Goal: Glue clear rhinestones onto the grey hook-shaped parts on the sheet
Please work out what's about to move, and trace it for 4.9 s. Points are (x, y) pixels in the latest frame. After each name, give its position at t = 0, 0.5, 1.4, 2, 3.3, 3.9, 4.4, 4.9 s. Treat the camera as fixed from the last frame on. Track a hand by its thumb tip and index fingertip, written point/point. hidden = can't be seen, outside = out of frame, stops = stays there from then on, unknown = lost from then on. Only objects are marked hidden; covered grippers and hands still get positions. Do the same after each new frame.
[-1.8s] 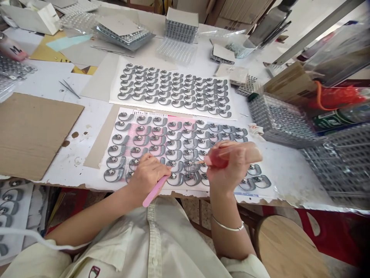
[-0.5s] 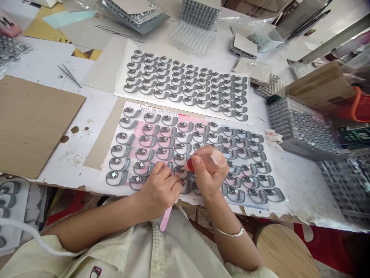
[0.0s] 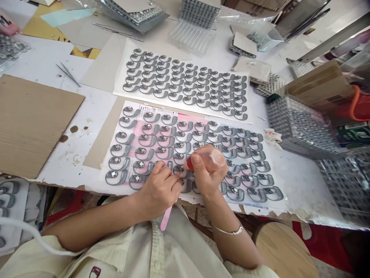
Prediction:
squeeze bottle of red glue: (204, 160) (206, 159) (206, 160) (207, 161) (211, 166) stops
right hand: (194, 155)/(194, 163) (194, 153)/(196, 158) (195, 154)/(195, 161) (195, 155)/(195, 164) (194, 160)/(197, 167) (195, 162)/(198, 168) stops

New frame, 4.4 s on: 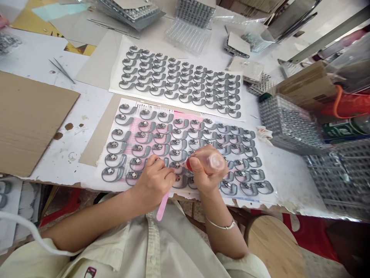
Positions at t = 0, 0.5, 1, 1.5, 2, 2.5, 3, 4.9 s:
squeeze bottle of red glue: (205, 162) (205, 163) (204, 164) (203, 164) (202, 163) (204, 161) (234, 158) (224, 133)
pink rhinestone picker stick: (165, 199) (165, 199) (165, 195) (156, 195) (143, 197) (82, 183) (73, 178) (166, 174)
left hand: (175, 174)/(170, 182) (174, 175)/(173, 181) (171, 175)/(174, 180) (168, 172)/(174, 176) (162, 174)/(163, 176) (111, 161)/(107, 158) (109, 154)/(105, 150) (177, 157)/(177, 162)
right hand: (191, 156)/(194, 162) (191, 158)/(192, 164) (191, 159)/(192, 164) (188, 160)/(190, 163) (188, 158)/(189, 163) (191, 157)/(192, 164) (239, 148)/(226, 153) (219, 128)/(211, 139)

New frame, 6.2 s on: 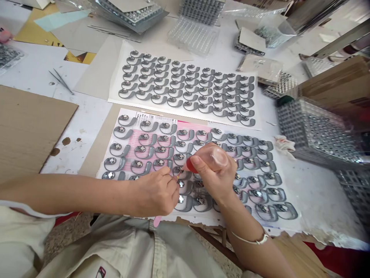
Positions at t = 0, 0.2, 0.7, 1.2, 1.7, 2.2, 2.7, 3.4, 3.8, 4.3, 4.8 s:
squeeze bottle of red glue: (207, 160) (208, 160) (208, 159) (208, 159) (209, 160) (209, 160) (211, 160) (212, 163) (211, 169) stops
right hand: (192, 155)/(195, 163) (193, 155)/(197, 163) (193, 154)/(196, 162) (194, 154)/(196, 162) (194, 153)/(197, 162) (194, 154)/(197, 162) (196, 154)/(199, 163) (196, 156)/(200, 165) (192, 163)/(199, 169) stops

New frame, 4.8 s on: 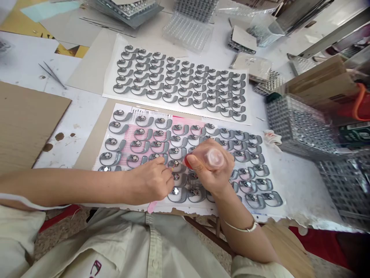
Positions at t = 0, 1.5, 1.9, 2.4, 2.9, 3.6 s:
squeeze bottle of red glue: (205, 159) (203, 164) (205, 164) (202, 163) (201, 163) (225, 151)
pink rhinestone picker stick: (154, 202) (120, 143) (122, 143) (121, 144) (121, 144) (117, 136)
left hand: (171, 177)/(164, 183) (137, 138)/(142, 135) (137, 138)/(141, 135) (137, 138)/(140, 136) (137, 138)/(141, 136) (135, 134)/(136, 130)
right hand: (187, 155)/(194, 161) (186, 159)/(191, 165) (189, 159)/(193, 164) (186, 159)/(192, 165) (184, 159)/(189, 165) (227, 144)/(216, 151)

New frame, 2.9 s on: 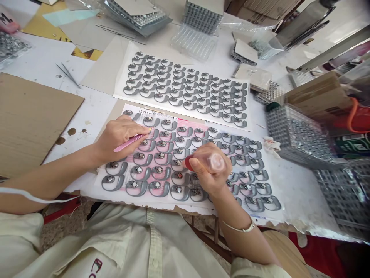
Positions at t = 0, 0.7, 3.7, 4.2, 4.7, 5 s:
squeeze bottle of red glue: (206, 162) (229, 152) hidden (303, 119) (206, 92) (194, 88)
pink rhinestone picker stick: (132, 141) (127, 133) hidden (49, 88) (133, 116) (129, 152)
pink-and-white sheet of grey hook parts: (188, 160) (188, 160) hidden (164, 157) stops
left hand: (147, 136)/(150, 135) (145, 132)/(145, 128) unknown
right hand: (190, 158)/(195, 163) (231, 145)/(220, 152) unknown

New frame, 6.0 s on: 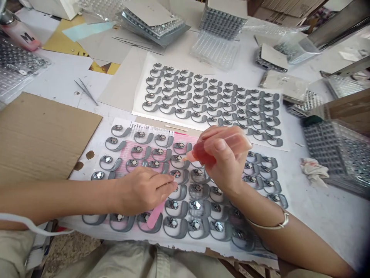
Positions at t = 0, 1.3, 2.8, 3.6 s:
squeeze bottle of red glue: (217, 148) (198, 173) (198, 159) (199, 160)
pink rhinestone picker stick: (158, 209) (157, 219) (155, 227) (154, 228)
left hand: (169, 188)/(176, 184) (169, 192)/(172, 191) (166, 195)/(171, 192) (166, 195)/(170, 191)
right hand: (214, 137)/(208, 144) (196, 156)/(198, 169) (182, 156)/(187, 164) (184, 156)/(190, 164)

